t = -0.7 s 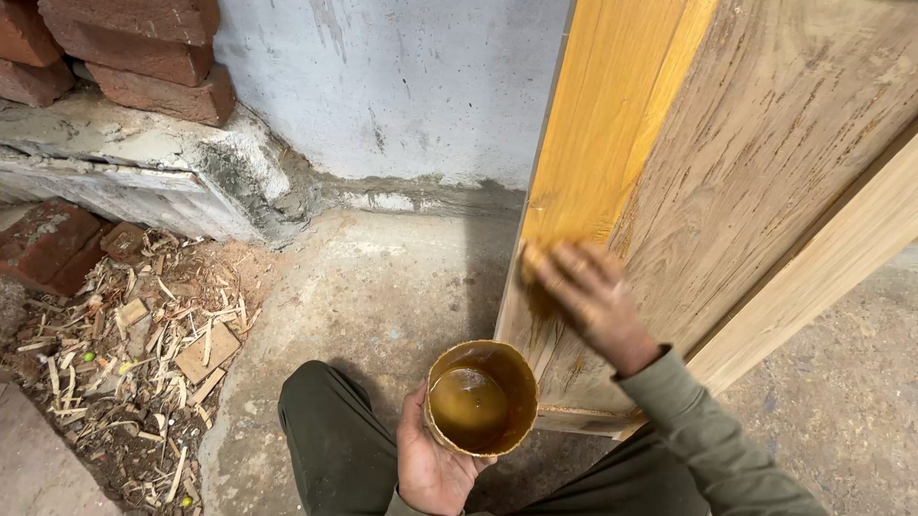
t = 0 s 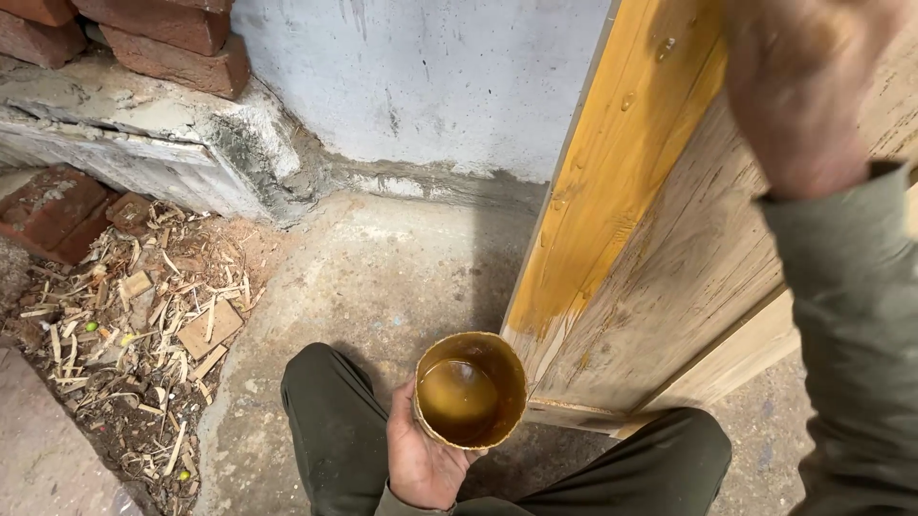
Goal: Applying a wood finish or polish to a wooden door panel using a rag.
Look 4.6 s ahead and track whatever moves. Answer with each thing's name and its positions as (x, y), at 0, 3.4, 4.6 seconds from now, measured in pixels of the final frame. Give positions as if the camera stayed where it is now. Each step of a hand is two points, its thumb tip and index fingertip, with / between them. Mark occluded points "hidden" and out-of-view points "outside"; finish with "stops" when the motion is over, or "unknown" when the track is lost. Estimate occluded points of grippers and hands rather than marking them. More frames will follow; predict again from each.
yellow-stained polish cup: (470, 390) hidden (419, 327)
polish-soaked rag: hidden (561, 287) (534, 343)
right hand: (775, 13)/(744, 7) (588, 300)/(557, 285) (534, 349)/(518, 342)

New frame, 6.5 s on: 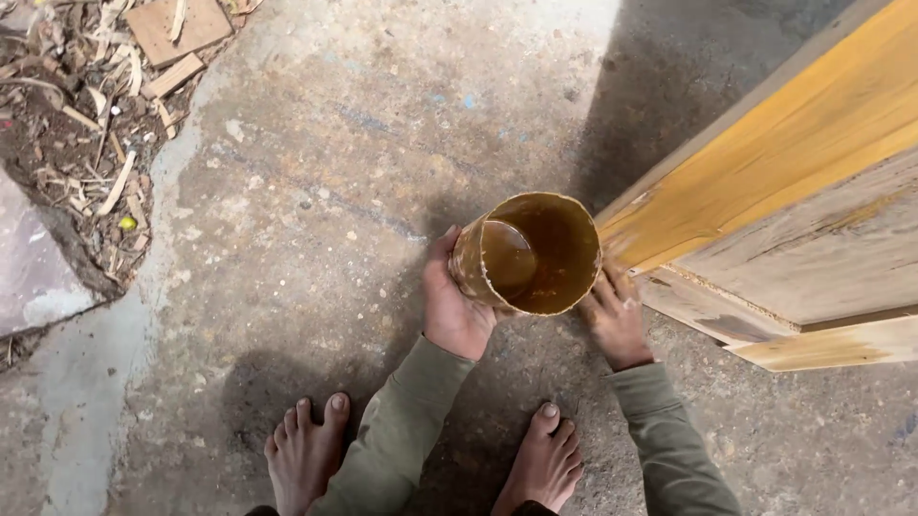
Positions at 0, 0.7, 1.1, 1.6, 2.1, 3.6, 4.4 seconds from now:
yellow-stained polish cup: (528, 254) (523, 250) (531, 275) (547, 302) (543, 294) (539, 285) (500, 254)
polish-soaked rag: (662, 234) (637, 250) (601, 283) (593, 298) (581, 320) (560, 294) hidden
left hand: (446, 235)/(501, 230) (446, 230)/(500, 225) (464, 230)/(501, 227) (502, 245)/(517, 247) (500, 242)/(515, 249) (481, 248)/(517, 264) (443, 231)/(482, 237)
right hand: (593, 285)/(584, 270) (637, 254)/(633, 242) (593, 296)/(592, 278) (555, 346)/(552, 334) (587, 344)/(592, 308) (564, 282)/(555, 271) unknown

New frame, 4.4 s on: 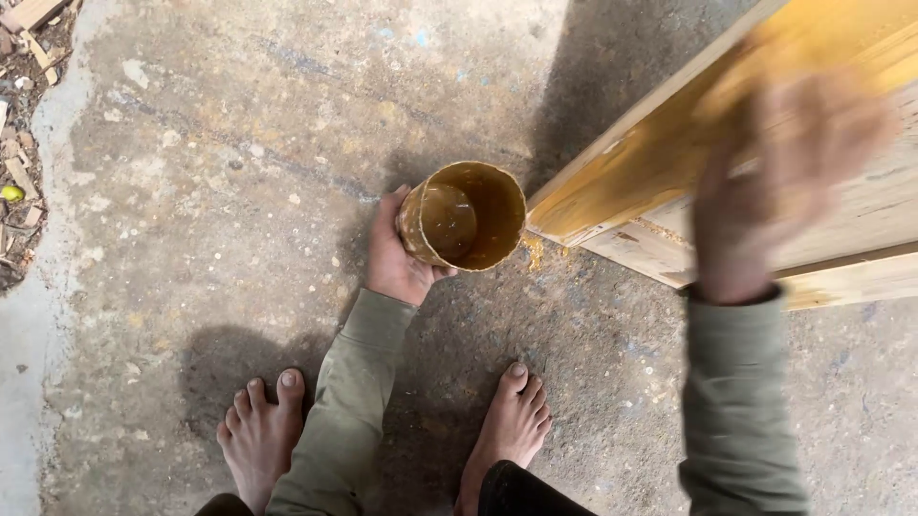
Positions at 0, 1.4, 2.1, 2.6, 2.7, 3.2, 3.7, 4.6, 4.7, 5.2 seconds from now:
yellow-stained polish cup: (465, 216) (457, 168) (477, 188) (481, 183) (483, 188) (482, 194) (490, 189) (489, 190) (493, 196) (502, 205)
polish-soaked rag: hidden outside (550, 214) (560, 208) (560, 221) (589, 240) (583, 232) (713, 192) (714, 203) (651, 201)
left hand: (396, 189)/(442, 196) (392, 138)/(442, 142) (395, 156)/(447, 147) (393, 157)/(448, 150) (392, 157)/(445, 149) (395, 156)/(440, 150) (402, 157)/(445, 151) (413, 153)/(456, 146) (414, 156)/(460, 150) (426, 159)/(471, 155)

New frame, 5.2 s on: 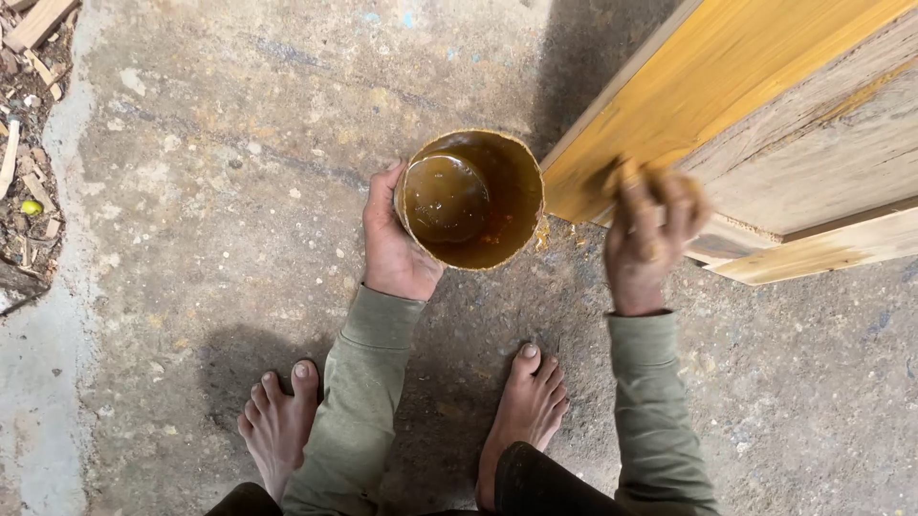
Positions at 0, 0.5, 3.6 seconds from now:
polish-soaked rag: (625, 181) (562, 201) hidden
right hand: (623, 177)/(626, 168) (563, 223)/(551, 199) unknown

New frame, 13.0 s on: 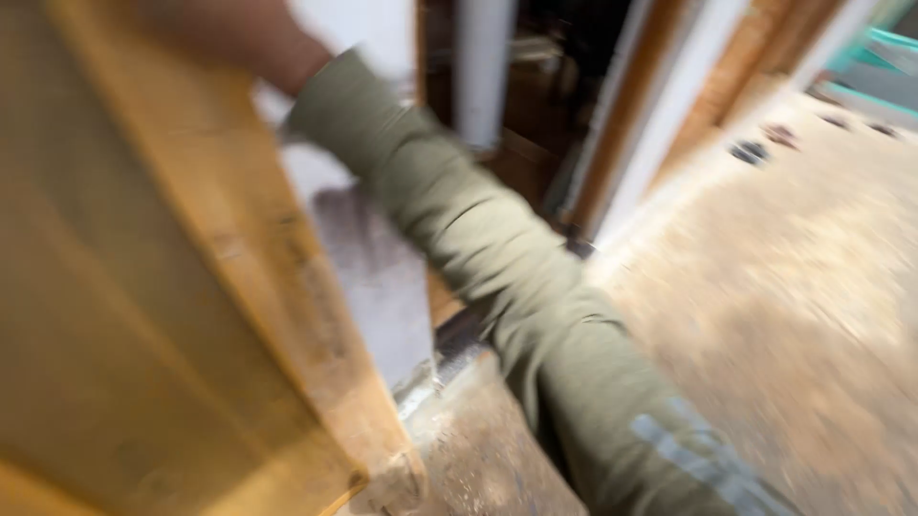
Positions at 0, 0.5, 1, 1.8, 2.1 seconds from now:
polish-soaked rag: hidden (277, 362) hidden hidden (311, 440)
right hand: (193, 102)/(173, 79) (308, 375)/(268, 379) (285, 159)/(276, 153) unknown

